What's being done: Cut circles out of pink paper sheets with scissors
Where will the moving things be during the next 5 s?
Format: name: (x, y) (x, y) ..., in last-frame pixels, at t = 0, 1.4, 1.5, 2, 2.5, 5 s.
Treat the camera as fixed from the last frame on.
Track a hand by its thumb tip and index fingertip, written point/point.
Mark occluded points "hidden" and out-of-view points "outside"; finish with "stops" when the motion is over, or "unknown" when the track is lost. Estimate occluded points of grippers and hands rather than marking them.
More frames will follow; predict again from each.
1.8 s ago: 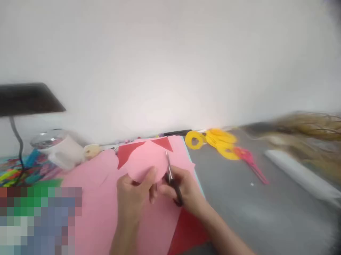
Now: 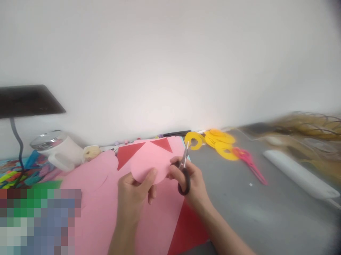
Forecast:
black-handled scissors: (184, 170) (172, 181) (172, 181) (172, 181) (178, 176) (181, 165)
left hand: (157, 170)/(151, 194) (153, 171)/(142, 197) (153, 171)/(142, 198) (154, 172)/(141, 197) (152, 170)/(138, 197) (190, 217)/(191, 213)
right hand: (168, 166)/(170, 165) (159, 194)/(168, 187) (159, 192)/(168, 187) (157, 193)/(172, 189) (163, 179)/(169, 180) (173, 166)/(171, 160)

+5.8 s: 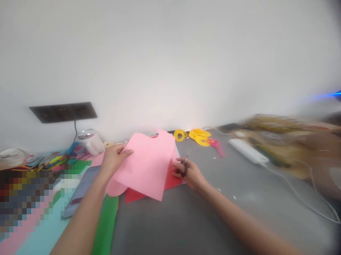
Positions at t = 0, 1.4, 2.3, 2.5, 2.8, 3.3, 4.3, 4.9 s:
black-handled scissors: (184, 164) (181, 132) (162, 148) (166, 145) (159, 149) (156, 153) (161, 148) (163, 148)
pink paper sheet with traced circles: (148, 164) (155, 117) (136, 136) (137, 141) (129, 143) (129, 141) (133, 149) (136, 147)
left hand: (133, 151)/(127, 157) (146, 144)/(141, 139) (144, 140)/(139, 138) (149, 140)/(142, 139) (142, 136)/(142, 137) (142, 134)/(136, 133) (150, 141)/(147, 145) (154, 139)/(156, 148)
right hand: (173, 162)/(176, 161) (175, 123)/(176, 127) (153, 147)/(155, 149) (157, 142)/(159, 144) (149, 150)/(154, 149) (148, 155)/(151, 157) (151, 148)/(155, 152) (153, 148)/(158, 151)

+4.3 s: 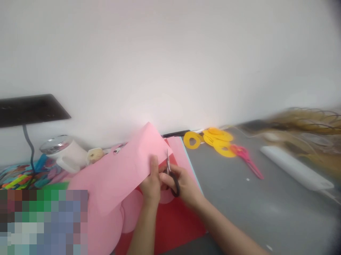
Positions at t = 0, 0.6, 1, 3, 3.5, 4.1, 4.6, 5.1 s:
black-handled scissors: (171, 175) (174, 172) (176, 170) (176, 172) stops
left hand: (152, 156)/(148, 158) (159, 156)/(162, 165) (161, 159)/(156, 157) (162, 159)/(162, 167) unknown
right hand: (155, 178)/(162, 179) (159, 173)/(165, 175) (162, 171)/(172, 172) (162, 171)/(170, 175) (160, 174)/(176, 177) (160, 173)/(172, 178) (161, 173)/(168, 177) (159, 176)/(176, 178)

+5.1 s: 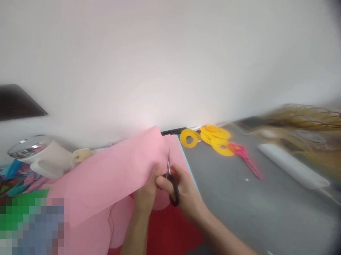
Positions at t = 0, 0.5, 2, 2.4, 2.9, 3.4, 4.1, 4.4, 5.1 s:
pink paper sheet with traced circles: (114, 175) (113, 175) hidden (113, 171) (115, 167) (115, 166) (113, 165) (112, 161) (113, 162)
right hand: (152, 182)/(171, 183) (152, 181)/(162, 181) (152, 184)/(164, 179) (152, 182)/(160, 177) (150, 184)/(159, 177) (152, 184)/(161, 175) (151, 184)/(161, 178) stops

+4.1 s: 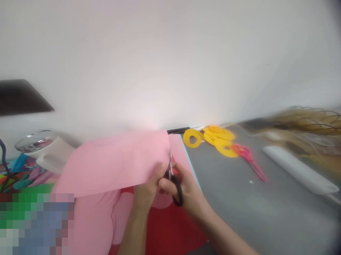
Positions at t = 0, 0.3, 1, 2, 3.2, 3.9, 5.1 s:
pink paper sheet with traced circles: (118, 161) (117, 158) (117, 158) (117, 156) (120, 151) hidden (117, 148)
left hand: (165, 163)/(161, 177) (162, 161)/(161, 178) (163, 162)/(162, 162) (160, 160)/(159, 175) (159, 162)/(158, 161) unknown

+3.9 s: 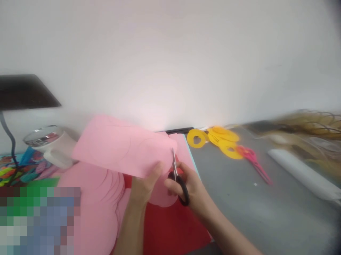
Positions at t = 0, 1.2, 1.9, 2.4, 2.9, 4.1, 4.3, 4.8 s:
pink paper sheet with traced circles: hidden (123, 145) (127, 144) (129, 145) (128, 145) (135, 142) stops

